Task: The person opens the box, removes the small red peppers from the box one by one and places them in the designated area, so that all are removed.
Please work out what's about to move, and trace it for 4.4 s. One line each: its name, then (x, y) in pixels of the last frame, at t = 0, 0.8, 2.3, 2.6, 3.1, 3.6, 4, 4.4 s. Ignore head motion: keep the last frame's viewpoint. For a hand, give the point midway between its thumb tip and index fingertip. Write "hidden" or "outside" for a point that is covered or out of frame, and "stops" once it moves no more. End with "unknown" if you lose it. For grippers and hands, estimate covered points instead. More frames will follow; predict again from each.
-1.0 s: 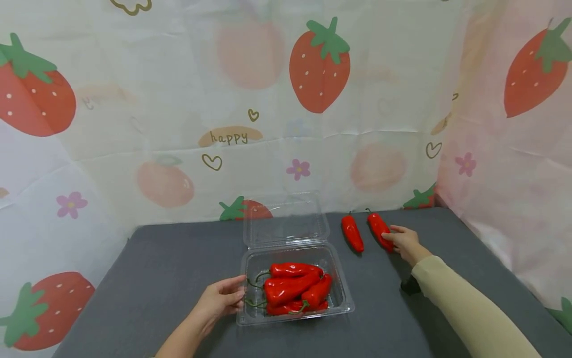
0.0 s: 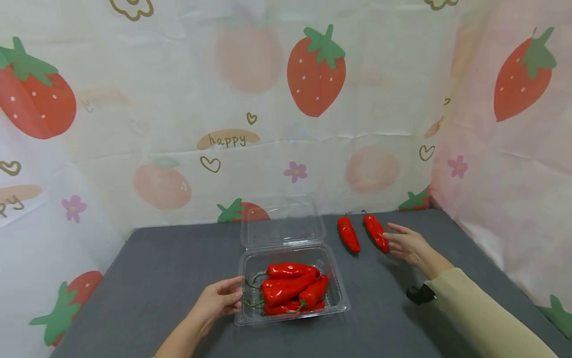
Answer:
small red pepper: (314, 292) (314, 292) (314, 292) (314, 292) (311, 292) (309, 294) (308, 290) (311, 266)
right hand: (375, 226) (355, 233) (314, 270) (311, 277) (309, 282) (305, 284) (302, 281) (303, 258)

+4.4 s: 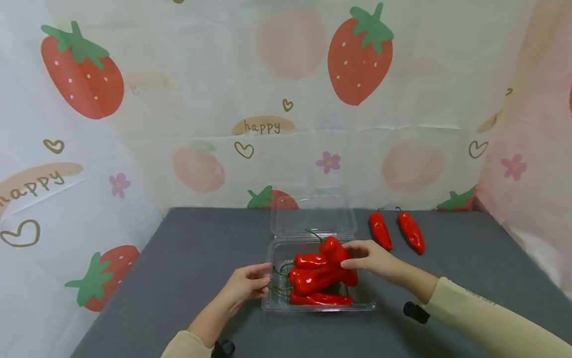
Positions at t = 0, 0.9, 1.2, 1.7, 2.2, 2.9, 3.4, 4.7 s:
small red pepper: (340, 261) (347, 252) (349, 250) (360, 245) (376, 239) (401, 230) (415, 224) (430, 221)
right hand: (332, 252) (338, 240) (340, 239) (351, 232) (368, 224) (392, 214) (405, 210) (420, 204)

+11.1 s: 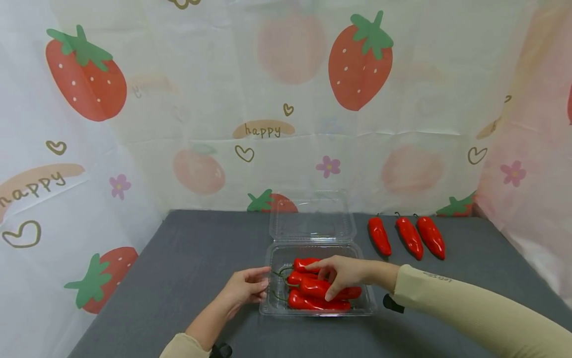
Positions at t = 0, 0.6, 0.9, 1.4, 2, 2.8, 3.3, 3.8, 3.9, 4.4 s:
small red pepper: (328, 289) (329, 289) (329, 283) (335, 274) (342, 264) (363, 259) (380, 257) (392, 265) (394, 268) (395, 286)
right hand: (310, 276) (312, 277) (312, 267) (319, 254) (328, 243) (350, 238) (369, 234) (383, 242) (384, 244) (384, 263)

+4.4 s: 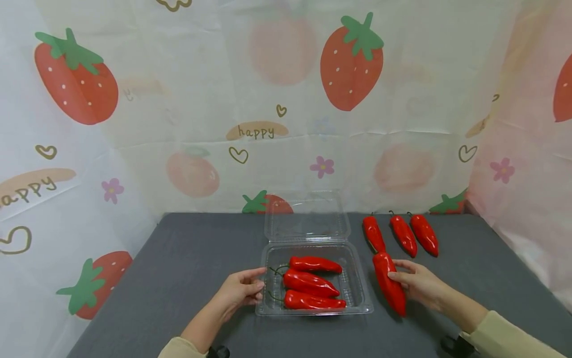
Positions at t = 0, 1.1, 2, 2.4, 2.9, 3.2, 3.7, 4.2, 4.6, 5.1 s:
small red pepper: (390, 283) (395, 295) (398, 307) stops
right hand: (378, 261) (381, 274) (385, 272) (381, 256) (359, 243) (343, 241) (320, 241) (307, 250) (303, 255) (301, 259)

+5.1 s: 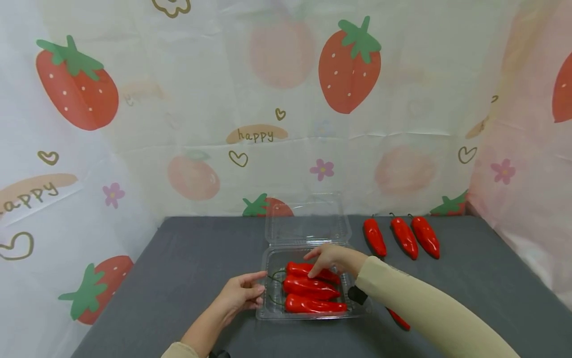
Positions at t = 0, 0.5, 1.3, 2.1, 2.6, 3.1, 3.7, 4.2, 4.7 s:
small red pepper: (313, 271) (313, 273) (316, 263) (328, 257) (342, 257) (360, 261) (384, 263) (405, 265) (418, 272)
right hand: (301, 262) (301, 261) (305, 250) (319, 242) (332, 240) (349, 242) (372, 245) (391, 247) (405, 257)

